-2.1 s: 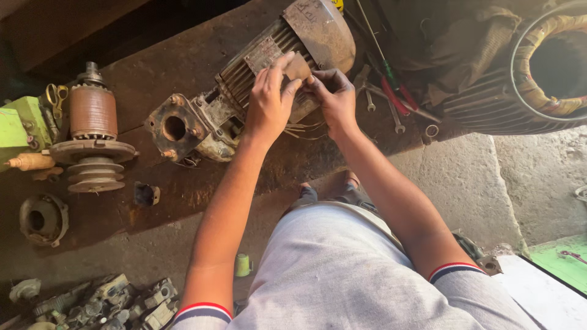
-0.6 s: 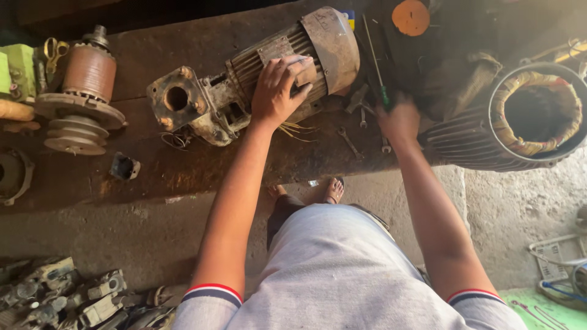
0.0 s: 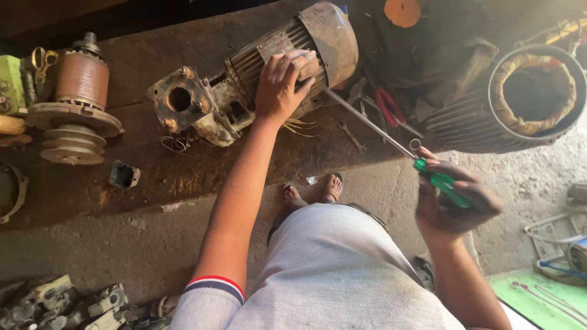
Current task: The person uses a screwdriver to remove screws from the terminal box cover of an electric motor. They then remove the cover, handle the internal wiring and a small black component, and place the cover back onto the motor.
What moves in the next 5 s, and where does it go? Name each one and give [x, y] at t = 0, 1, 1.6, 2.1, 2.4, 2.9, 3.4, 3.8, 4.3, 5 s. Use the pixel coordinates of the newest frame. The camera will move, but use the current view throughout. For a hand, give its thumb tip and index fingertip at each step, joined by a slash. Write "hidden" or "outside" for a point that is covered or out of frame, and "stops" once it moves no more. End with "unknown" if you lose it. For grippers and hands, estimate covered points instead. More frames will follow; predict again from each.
long green-handled screwdriver: [396, 145] [321, 132] [359, 128] [338, 126] [319, 129] [311, 127] [337, 102] [333, 116] [329, 124] [355, 103]
right hand: [420, 175]/[462, 184] [349, 164]/[352, 166] [387, 154]/[413, 169] [366, 156]/[382, 169] [354, 164]/[341, 166] [335, 161]/[340, 164] [367, 116]/[412, 101] [360, 148]/[386, 144] [352, 159]/[378, 160] [395, 133]/[380, 109]

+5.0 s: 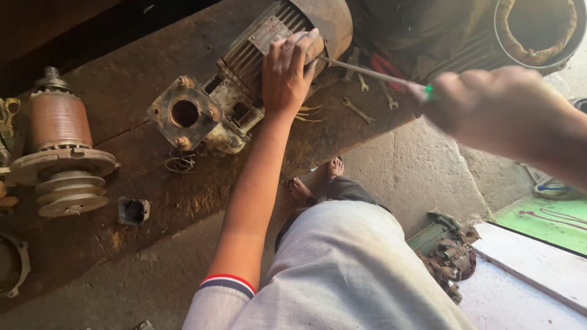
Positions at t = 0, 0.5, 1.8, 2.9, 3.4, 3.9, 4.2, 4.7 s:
long green-handled screwdriver: [396, 80] [404, 85] [378, 71] [382, 73] [363, 74] [338, 70] [354, 65] [360, 56]
right hand: [441, 100]/[418, 80] [450, 109]/[429, 93] [420, 99]/[407, 80] [413, 98]/[413, 79] [436, 110]/[402, 82] [420, 119]/[392, 88] [427, 100]/[402, 79] [427, 92]/[412, 78]

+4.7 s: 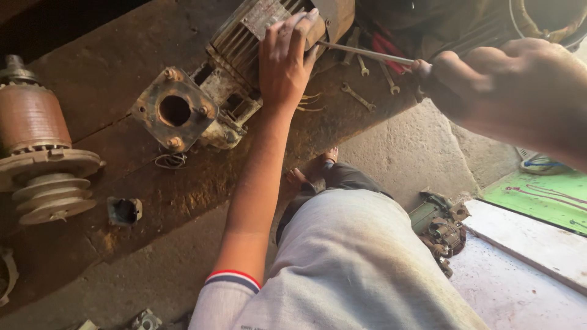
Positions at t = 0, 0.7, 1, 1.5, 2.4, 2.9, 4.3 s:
long green-handled screwdriver: [404, 60] [475, 84] [451, 55] [397, 64] [345, 90] stops
right hand: [450, 86]/[434, 69] [457, 98]/[453, 78] [430, 92]/[437, 73] [372, 102]/[373, 74] [353, 110]/[348, 80] [392, 77]/[394, 51] [388, 89]/[396, 70]

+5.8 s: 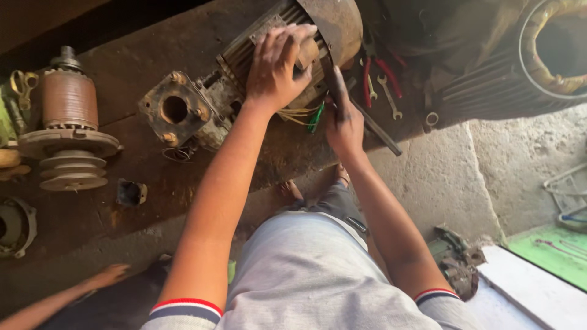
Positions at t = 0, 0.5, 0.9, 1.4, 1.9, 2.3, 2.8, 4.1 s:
long green-handled screwdriver: [320, 110] [320, 110] [320, 110] [320, 110] [320, 110] [320, 110] hidden [328, 98]
dark flat metal file: [331, 81] [324, 84] [325, 82] [324, 87] [325, 83] [329, 76] [323, 81] [358, 115]
left hand: [309, 63]/[310, 28] [310, 60]/[310, 22] [313, 61]/[314, 19] [311, 61]/[314, 21] [314, 58]/[315, 21] [312, 59]/[315, 20] stops
right hand: [331, 101]/[339, 67] [323, 99]/[332, 67] [324, 97]/[333, 64] [322, 97]/[331, 65] [321, 105]/[330, 72] [328, 92]/[336, 59] [324, 94]/[328, 59] [327, 123]/[328, 102]

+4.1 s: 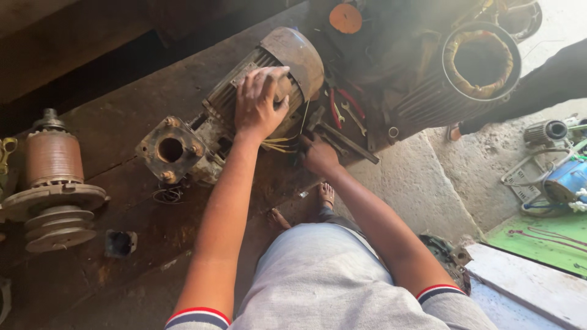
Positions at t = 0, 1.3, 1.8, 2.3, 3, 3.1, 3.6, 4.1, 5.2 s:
long green-handled screwdriver: [302, 131] [355, 128] [353, 123] [347, 117] [338, 109] [339, 105] [340, 107] [341, 105] [346, 122]
right hand: [303, 153]/[301, 135] [383, 152]/[372, 138] [380, 146]/[372, 134] [382, 130]/[359, 117] [392, 128]/[352, 112] [394, 123]/[355, 108] [364, 128]/[354, 109] [393, 125]/[356, 102] [373, 153]/[372, 116]

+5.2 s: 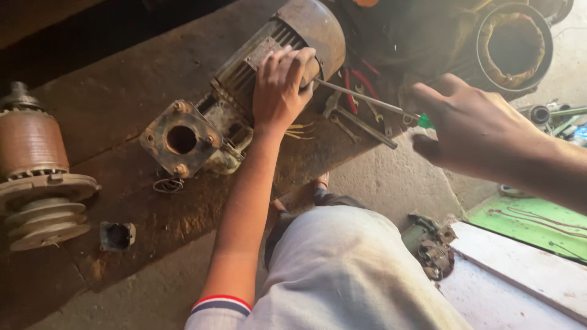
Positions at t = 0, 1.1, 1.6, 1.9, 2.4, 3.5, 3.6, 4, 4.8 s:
long green-handled screwdriver: [390, 107] [380, 121] [379, 115] [388, 115] [390, 115] [380, 118] [383, 118] [396, 109] [387, 114]
right hand: [421, 141]/[418, 102] [424, 154]/[396, 130] [426, 148]/[405, 126] [422, 141]/[417, 121] [404, 125]/[402, 115] [423, 143]/[396, 127] [422, 156]/[409, 125] [435, 138]/[434, 124] [424, 140]/[400, 125]

